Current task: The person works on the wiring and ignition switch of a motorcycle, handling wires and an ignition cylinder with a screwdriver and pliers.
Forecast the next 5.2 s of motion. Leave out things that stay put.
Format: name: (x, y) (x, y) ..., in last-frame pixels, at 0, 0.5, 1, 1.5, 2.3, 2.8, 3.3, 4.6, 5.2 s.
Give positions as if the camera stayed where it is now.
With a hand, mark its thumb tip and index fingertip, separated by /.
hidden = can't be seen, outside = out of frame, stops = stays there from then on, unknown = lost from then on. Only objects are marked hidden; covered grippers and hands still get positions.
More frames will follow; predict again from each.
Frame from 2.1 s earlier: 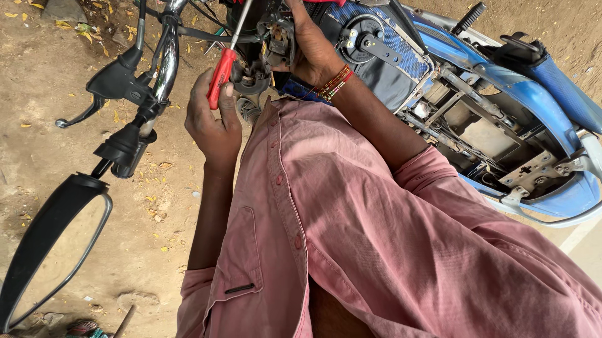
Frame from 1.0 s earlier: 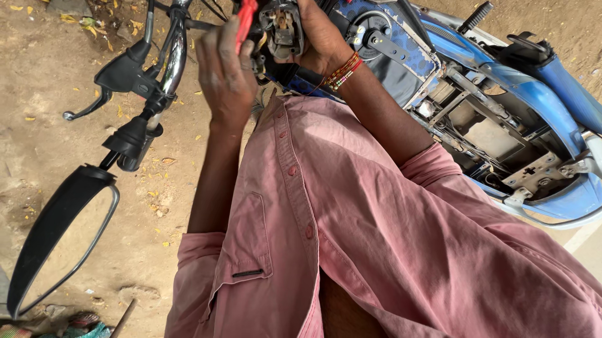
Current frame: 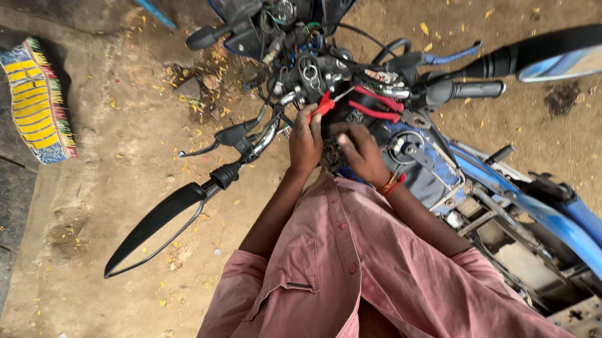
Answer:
red-handled screwdriver: (330, 103) (312, 107) (311, 153) (333, 131) (336, 129) (344, 118) hidden (378, 119) (364, 116)
black wired switch housing: (332, 150) (351, 141) (352, 125) (350, 132) (346, 133) (344, 138) (345, 142) (369, 140) (362, 150)
left hand: (317, 116)/(313, 106) (303, 131)/(298, 128) (291, 161)/(299, 153) (330, 137)/(326, 126) (333, 134)/(329, 123) (335, 127)/(335, 115) unknown
right hand: (341, 137)/(336, 130) (372, 101)/(345, 127) (372, 86)/(343, 115) (365, 107)/(350, 118) (361, 111)/(351, 122) (361, 114)/(352, 125) (364, 115)/(351, 123) (386, 115)/(359, 133) (378, 127)/(365, 134)

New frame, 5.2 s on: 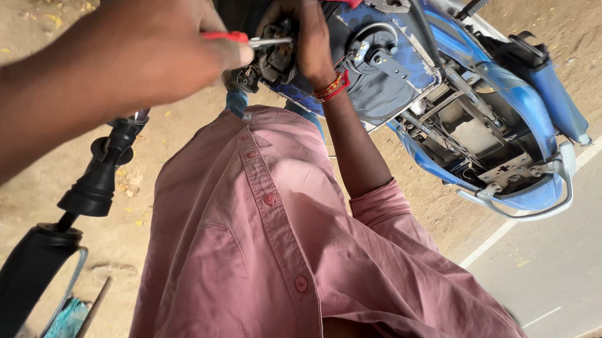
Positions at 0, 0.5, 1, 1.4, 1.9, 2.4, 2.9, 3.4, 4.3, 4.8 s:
red-handled screwdriver: (245, 40) (212, 1) outside outside (223, 28) (245, 24) outside (297, 13) (312, 18) (322, 16)
black wired switch housing: (279, 54) (285, 19) (280, 11) (296, 15) (296, 4) (294, 16) (290, 8) (284, 27) (297, 36) (293, 39)
left hand: (235, 54)/(209, 64) (244, 32)/(219, 9) (270, 4)/outside (286, 1)/outside (221, 51)/(216, 8) (238, 42)/(236, 9) outside (278, 4)/outside outside outside
right hand: (298, 4)/(280, 18) outside (287, 20)/outside (277, 25)/outside (282, 15)/outside (285, 27)/outside (283, 21)/outside (277, 45)/(307, 6) (295, 40)/(307, 15) unknown

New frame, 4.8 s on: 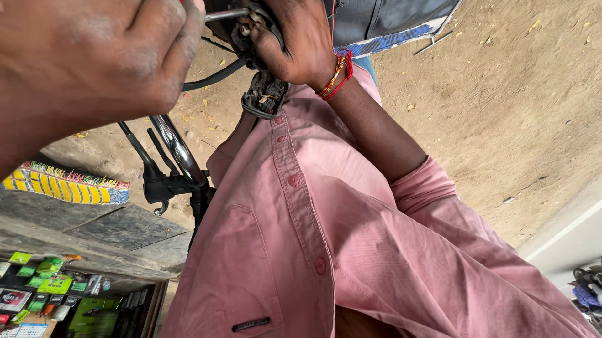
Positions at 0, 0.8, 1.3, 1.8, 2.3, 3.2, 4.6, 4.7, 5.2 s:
red-handled screwdriver: (211, 17) (180, 30) (186, 35) (187, 25) (166, 9) (178, 16) outside outside outside
black wired switch housing: (256, 31) (256, 37) (256, 37) (255, 28) (240, 20) (241, 26) (235, 29) (236, 30) (221, 11)
left hand: (149, 26)/outside (182, 46)/(152, 27) (199, 57)/(150, 22) (192, 51)/(150, 17) (165, 30)/(113, 11) (167, 28)/(134, 5) (199, 41)/(144, 12) (211, 32)/(169, 7) (206, 9)/outside

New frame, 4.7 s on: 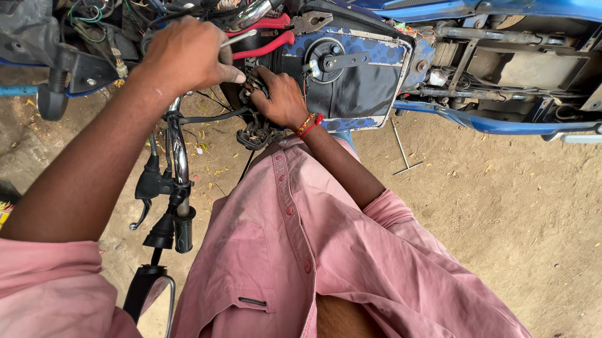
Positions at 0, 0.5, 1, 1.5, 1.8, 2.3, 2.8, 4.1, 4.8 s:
red-handled screwdriver: (224, 42) (237, 56) (233, 47) (235, 63) (235, 64) (231, 66) (227, 69) (220, 72) (227, 67)
black wired switch housing: (252, 90) (245, 81) (238, 76) (238, 81) (238, 84) (238, 89) (234, 92) stops
left hand: (237, 82)/(216, 67) (236, 78)/(230, 71) (232, 73)/(220, 63) (233, 86)/(219, 70) (234, 85)/(224, 71) (231, 88)/(218, 72) (231, 92)/(217, 84) (229, 89)/(216, 83) (228, 92)/(219, 90)
right hand: (255, 92)/(258, 81) (240, 86)/(244, 69) (234, 86)/(242, 72) (229, 88)/(233, 71) (231, 92)/(234, 74) (231, 93)/(235, 72) (231, 102)/(235, 92) (231, 96)/(237, 81) (228, 100)/(234, 86)

